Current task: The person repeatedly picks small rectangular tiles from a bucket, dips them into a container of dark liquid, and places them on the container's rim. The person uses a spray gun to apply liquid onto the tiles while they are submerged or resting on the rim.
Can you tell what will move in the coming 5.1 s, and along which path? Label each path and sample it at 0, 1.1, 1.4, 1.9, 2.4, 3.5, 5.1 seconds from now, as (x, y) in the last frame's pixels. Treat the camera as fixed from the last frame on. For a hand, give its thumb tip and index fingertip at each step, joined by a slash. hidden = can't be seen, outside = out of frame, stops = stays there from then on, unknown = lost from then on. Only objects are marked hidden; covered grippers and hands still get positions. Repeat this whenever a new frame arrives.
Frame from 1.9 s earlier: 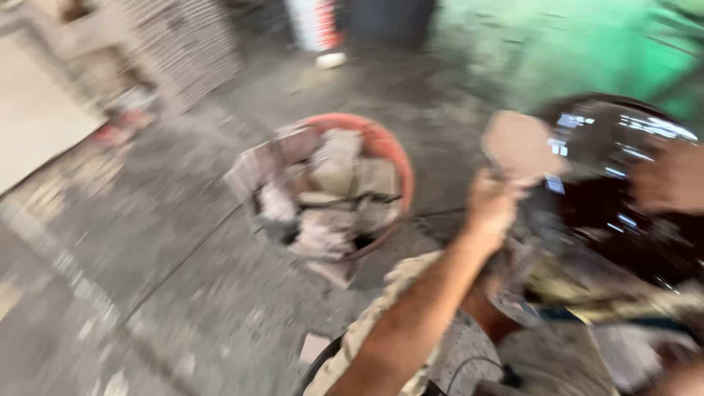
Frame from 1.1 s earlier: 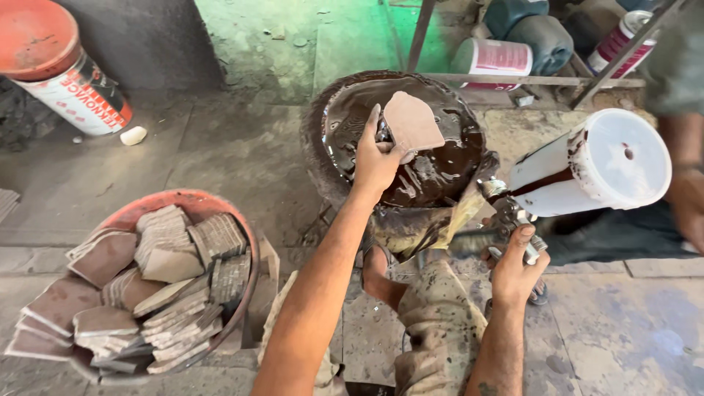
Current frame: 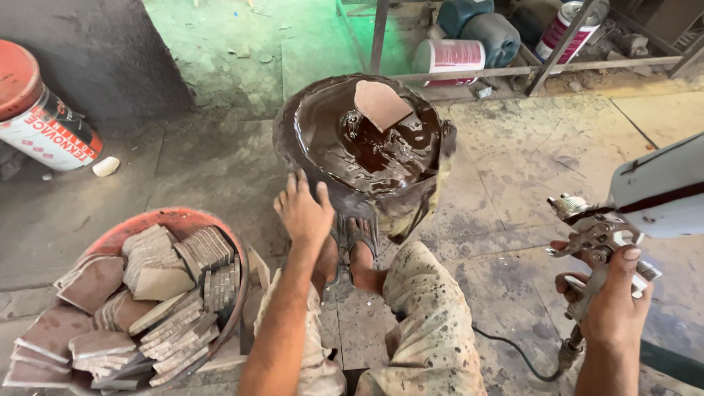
spray gun with white plastic cup: (616, 229) (568, 211) (564, 221) (569, 238) (577, 209) (535, 162) (482, 192)
round glaze-coated turntable basin: (365, 148) (347, 135) (344, 141) (347, 151) (351, 153) (352, 150) (358, 146)
left hand: (322, 184)/(300, 168) (406, 231)/(390, 194) (354, 228)/(314, 187) (357, 256)/(376, 212) (397, 247)/(400, 207) (400, 251)/(400, 207) (192, 247)/(179, 248)
right hand: (637, 249)/(600, 235) (603, 230)/(547, 232) (596, 241)/(550, 233) (591, 259)/(554, 256) (592, 231)/(567, 223) (547, 180)/(531, 188) (462, 217)/(458, 227)

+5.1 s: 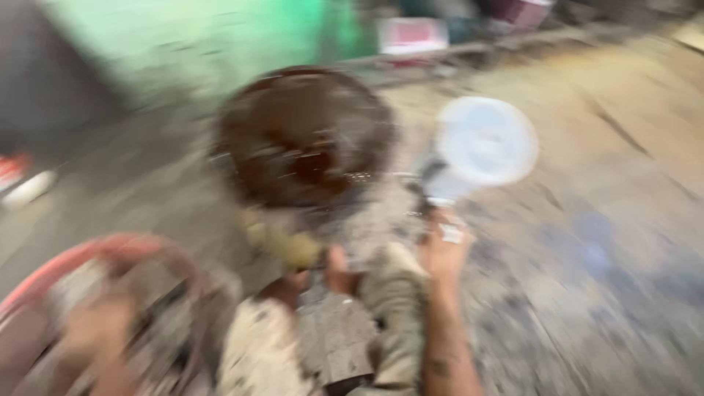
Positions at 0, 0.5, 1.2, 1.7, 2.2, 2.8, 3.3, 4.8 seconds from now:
spray gun with white plastic cup: (453, 181) (395, 187) (447, 188) (428, 183) (486, 215) (533, 233) (552, 232) (535, 186)
small arch-shaped clay tile: hidden hidden (223, 175) (241, 142) (246, 141) (293, 91) stops
right hand: (434, 212)/(431, 221) (398, 221)/(400, 212) (436, 212)/(433, 217) (443, 205)/(435, 203) (508, 237)/(502, 241) (549, 249)/(521, 249) (577, 252)/(535, 251) (574, 209)/(519, 206)

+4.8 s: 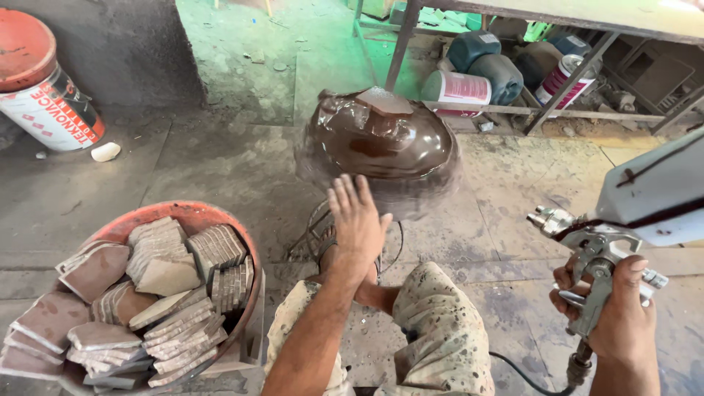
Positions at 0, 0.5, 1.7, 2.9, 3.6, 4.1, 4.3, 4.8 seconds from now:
spray gun with white plastic cup: (607, 233) (594, 216) (546, 143) (481, 204) (484, 206) (484, 210) stops
small arch-shaped clay tile: hidden hidden hidden (183, 263) (317, 124) (307, 143) (327, 139) (332, 137)
left hand: (392, 216)/(359, 175) (393, 252)/(392, 210) (413, 258)/(415, 214) (174, 256)/(165, 251) (293, 150)/(284, 142) (286, 167)/(275, 153) (304, 166)/(296, 155) (317, 168)/(283, 151)
right hand: (648, 257)/(584, 250) (632, 233)/(578, 231) (561, 156)/(541, 166) (489, 224)/(476, 232) (486, 224)/(470, 229) stops

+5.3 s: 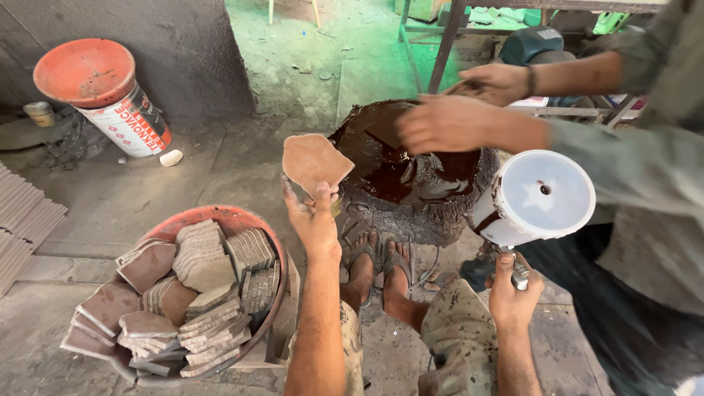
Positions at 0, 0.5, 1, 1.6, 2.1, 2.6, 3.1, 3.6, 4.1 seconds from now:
spray gun with white plastic cup: (506, 236) (511, 238) (520, 237) (618, 289) (684, 321) (696, 361) (703, 360) outside (681, 235)
round glaze-coated turntable basin: (412, 171) (412, 171) (412, 171) (404, 170) (404, 174) (417, 182) (417, 170) (406, 164) (400, 163)
small arch-shaped clay tile: (315, 164) (334, 161) (398, 130) (399, 117) stops
left hand: (325, 186)/(288, 175) (331, 186)/(312, 171) (389, 137)/(373, 124) (409, 239)/(384, 210) (458, 267)/(444, 232) (369, 220)/(346, 195) (460, 271)/(450, 242) (403, 241)/(369, 200) (427, 281)/(398, 226)
right hand: (505, 251)/(496, 255) (509, 253)/(497, 258) (522, 256)/(514, 261) (653, 311)/(603, 308) outside/(683, 346) outside/(656, 380) outside/(655, 382) outside/(684, 300) outside/(657, 259)

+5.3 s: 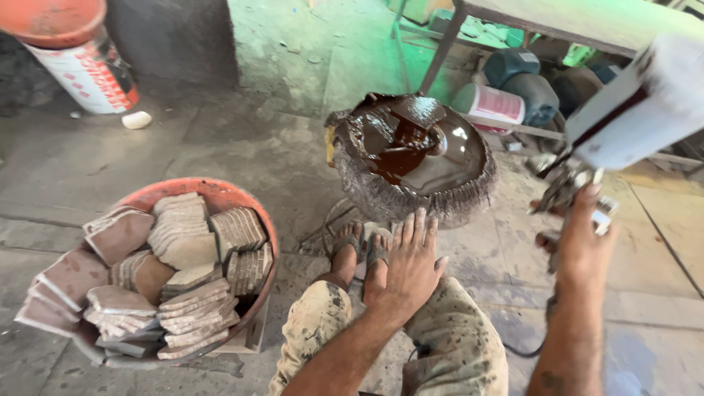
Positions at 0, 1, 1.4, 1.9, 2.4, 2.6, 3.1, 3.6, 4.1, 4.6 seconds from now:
spray gun with white plastic cup: (581, 171) (493, 208) (485, 220) (483, 219) (488, 219) (484, 218) (488, 212) (494, 207) (491, 211) (556, 223)
small arch-shaped clay tile: hidden hidden hidden hidden hidden hidden (247, 217) (347, 146) (467, 116) (456, 133)
stack of clay tiles: (198, 319) (198, 319) (211, 309) (199, 302) (213, 266) (231, 233) (240, 240) (232, 241) (225, 243) (225, 243)
left hand: (445, 259)/(429, 217) (224, 253)/(210, 248) (224, 348)/(198, 286) (206, 319)/(177, 261) (217, 292)/(190, 244) (250, 262)/(221, 222) (261, 235)/(233, 204) (321, 172)/(328, 117) (449, 122)/(455, 113) (366, 158)/(356, 133)
right hand: (593, 183)/(563, 191) (503, 217)/(493, 224) (498, 220)/(479, 234) (496, 221)/(479, 230) (495, 221)/(486, 225) (494, 219)/(484, 223) (494, 220)/(484, 230) (492, 224)/(483, 243) (492, 227)/(478, 247) (570, 244)/(531, 249)

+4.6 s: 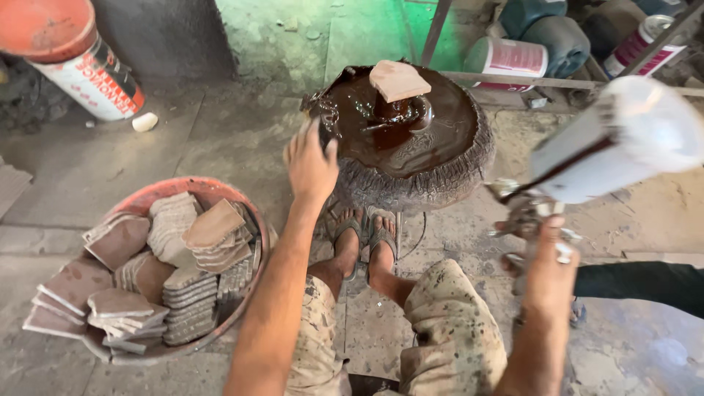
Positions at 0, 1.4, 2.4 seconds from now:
spray gun with white plastic cup: (544, 196) (672, 374) (686, 327)
round glaze-coated turntable basin: (398, 134) (394, 154) (401, 142)
left hand: (335, 140)/(321, 113) (322, 198)/(306, 174) (391, 247)/(379, 198)
right hand: (558, 219)/(519, 226) outside/(639, 369) outside/(641, 329)

